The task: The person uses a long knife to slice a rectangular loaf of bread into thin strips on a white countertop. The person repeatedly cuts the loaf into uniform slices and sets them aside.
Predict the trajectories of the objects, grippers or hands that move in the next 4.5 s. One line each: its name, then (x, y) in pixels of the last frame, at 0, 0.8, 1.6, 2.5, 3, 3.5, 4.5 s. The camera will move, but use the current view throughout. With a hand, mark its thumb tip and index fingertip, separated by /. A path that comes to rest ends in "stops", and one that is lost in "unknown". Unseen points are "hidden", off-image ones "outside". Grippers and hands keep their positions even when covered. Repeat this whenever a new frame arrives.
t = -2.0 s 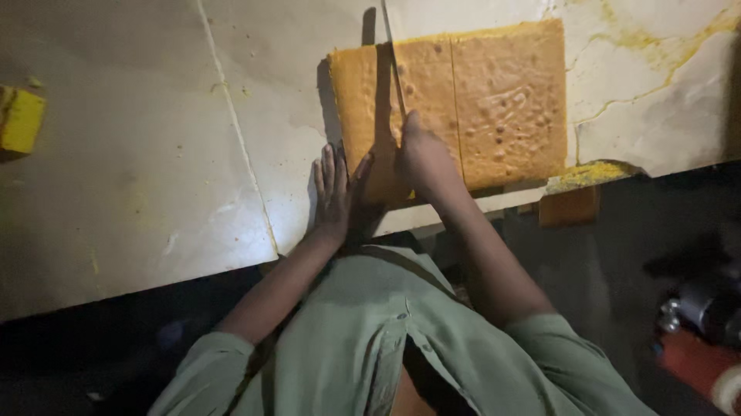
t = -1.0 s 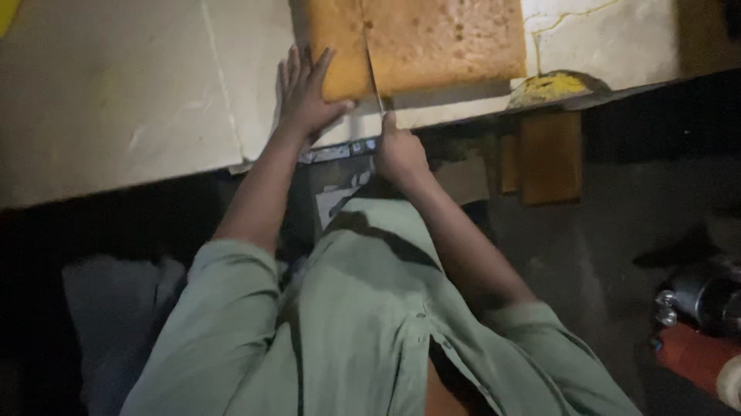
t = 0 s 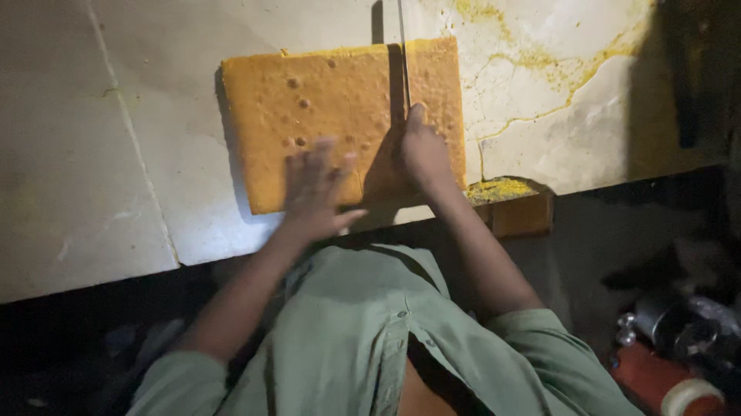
long knife: (405, 60) (407, 142) (431, 213) (419, 217) (232, 77) outside (414, 144)
left hand: (361, 216)/(350, 153) (397, 187)/(392, 138) (299, 166)/(297, 132) (409, 140)/(394, 103) (180, 228)/(149, 220) (379, 141)/(406, 117) (314, 205)/(281, 179)
right hand: (401, 135)/(415, 116) (411, 189)/(420, 156) (428, 281)/(438, 278) (483, 217)/(471, 198) (304, 70)/(287, 57) (535, 53)/(550, 59) (421, 208)/(421, 201)

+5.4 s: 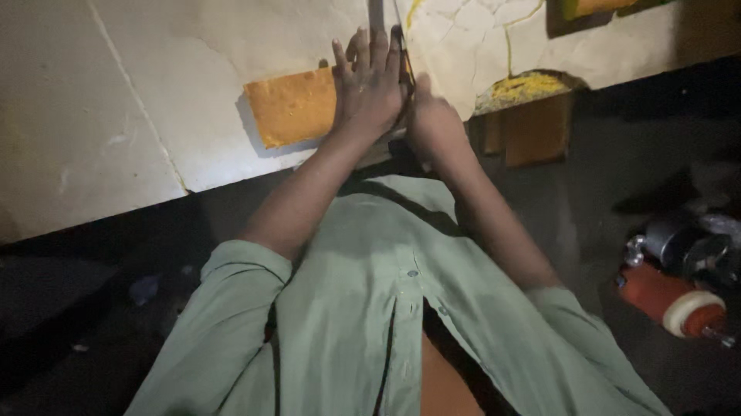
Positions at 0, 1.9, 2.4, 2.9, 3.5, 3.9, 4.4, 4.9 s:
long knife: (405, 44) outside (341, 50) (353, 99) (343, 112) (340, 104) (356, 106) (521, 20)
narrow rectangular bread loaf: (328, 104) (304, 41) (310, 63) (306, 61) (273, 19) outside outside (348, 99)
left hand: (401, 78)/(392, 33) outside (325, 23)/outside (327, 76)/(315, 36) (293, 71)/(307, 53) outside outside (411, 123)/(396, 47)
right hand: (420, 113)/(426, 93) (322, 19)/outside (359, 119)/(362, 88) (372, 172)/(378, 147) (397, 151)/(407, 133) (431, 90)/(425, 75) (465, 106)/(456, 105) (526, 76)/(541, 66)

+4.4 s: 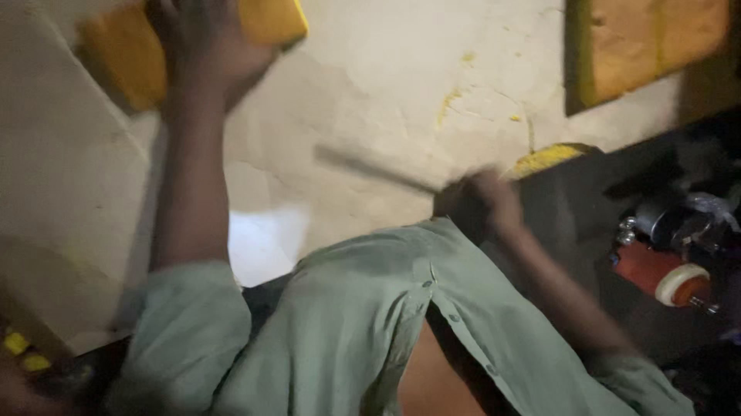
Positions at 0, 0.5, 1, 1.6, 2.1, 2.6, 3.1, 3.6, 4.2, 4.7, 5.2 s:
long knife: (382, 173) (534, 92) (437, 160) (450, 188) (436, 166) (418, 121) (421, 143) (430, 178) (432, 189) (427, 189) (398, 141)
narrow rectangular bread loaf: (191, 40) (387, 188) (368, 196) (371, 195) (370, 188) (370, 182) (370, 181) (371, 180) (373, 178) stops
left hand: (278, 55)/outside (441, 196)/(430, 143) (426, 175)/(419, 141) (434, 173)/(422, 139) (426, 165)/(413, 131) (421, 160)/(406, 134) (419, 163)/(403, 131) (415, 166)/(397, 133) (410, 167)/(393, 132) (406, 165)/(389, 133) (400, 161)/(382, 131)
right hand: (488, 172)/(478, 167) (541, 138)/(554, 130) (459, 231)/(464, 208) (469, 253)/(471, 221) (458, 233)/(461, 203) (437, 202)/(446, 162) (441, 216)/(447, 180) (451, 256)/(456, 215) (453, 261)/(454, 217) (446, 259)/(446, 220) (419, 217)/(427, 181)

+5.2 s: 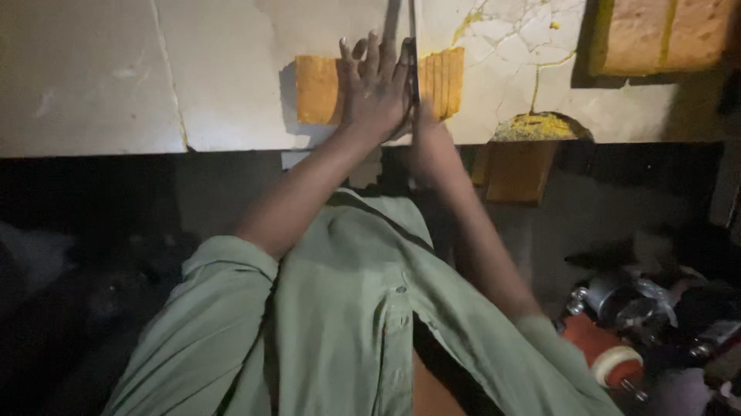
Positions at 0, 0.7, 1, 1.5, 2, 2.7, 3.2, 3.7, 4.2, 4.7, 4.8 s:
long knife: (415, 58) (410, 96) (408, 84) (408, 120) (409, 136) (401, 131) (395, 129) (379, 59) (379, 43) (378, 76) (373, 51)
left hand: (409, 85)/(404, 38) (403, 89)/(398, 41) (402, 90)/(396, 44) (397, 94)/(390, 44) (393, 92)/(385, 44) (387, 92)/(378, 43) (381, 88)/(374, 44) (376, 85)/(369, 38) (372, 81)/(363, 35) (370, 80)/(359, 33) (366, 71)/(354, 27)
right hand: (410, 151)/(429, 114) (402, 197)/(426, 145) (400, 176)/(423, 137) (404, 202)/(419, 167) (399, 215)/(416, 170) (400, 211)/(413, 167) (392, 203)/(406, 161) (374, 163)/(391, 119) (373, 145)/(396, 107) (381, 155)/(389, 153) (371, 139)/(388, 113)

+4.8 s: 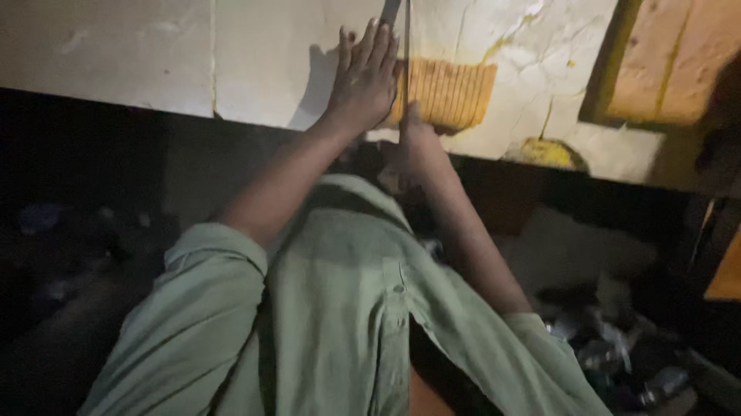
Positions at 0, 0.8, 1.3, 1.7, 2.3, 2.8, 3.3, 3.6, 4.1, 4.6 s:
long knife: (406, 58) (400, 41) (398, 65) (391, 129) (386, 130) (375, 93) (375, 38) (374, 122) (373, 120) (365, 50)
left hand: (398, 74)/(395, 31) (393, 76)/(394, 29) (388, 83)/(386, 33) (382, 88)/(381, 42) (378, 81)/(376, 35) (372, 77)/(370, 33) (371, 75)/(368, 30) (366, 79)/(362, 37) (363, 77)/(360, 34) (360, 79)/(357, 30)
right hand: (390, 140)/(410, 119) (389, 147)/(405, 117) (387, 149)/(405, 116) (381, 200)/(394, 171) (375, 193)/(386, 168) (359, 172)/(385, 122) (365, 138)/(384, 101) (366, 200)/(381, 161) (368, 193)/(376, 158) (357, 141)/(374, 105)

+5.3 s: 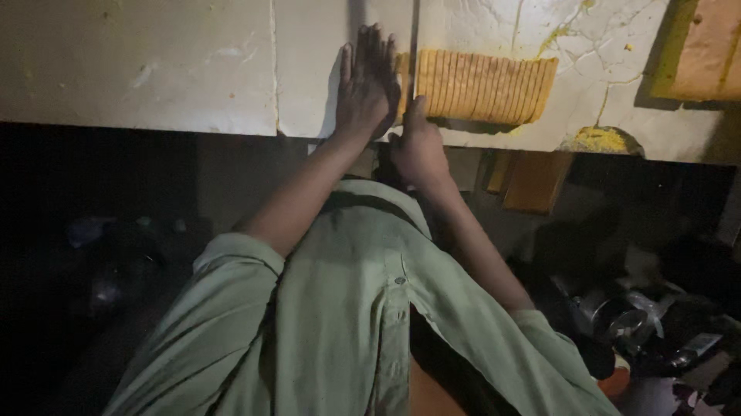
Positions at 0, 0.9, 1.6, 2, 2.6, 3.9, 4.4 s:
long knife: (415, 52) (412, 68) (566, 60) outside hidden (604, 128) (709, 110)
narrow rectangular bread loaf: (474, 87) (478, 89) (478, 89) (438, 79) outside hidden hidden
left hand: (398, 77)/(386, 32) (384, 70)/(369, 33) (407, 8)/outside (382, 122)/(371, 75) outside (571, 154)/(596, 135) outside
right hand: (397, 137)/(421, 100) (398, 151)/(417, 119) (526, 152)/(552, 124) (499, 98)/(506, 85) outside (582, 198)/(593, 193) (646, 154)/(649, 152)

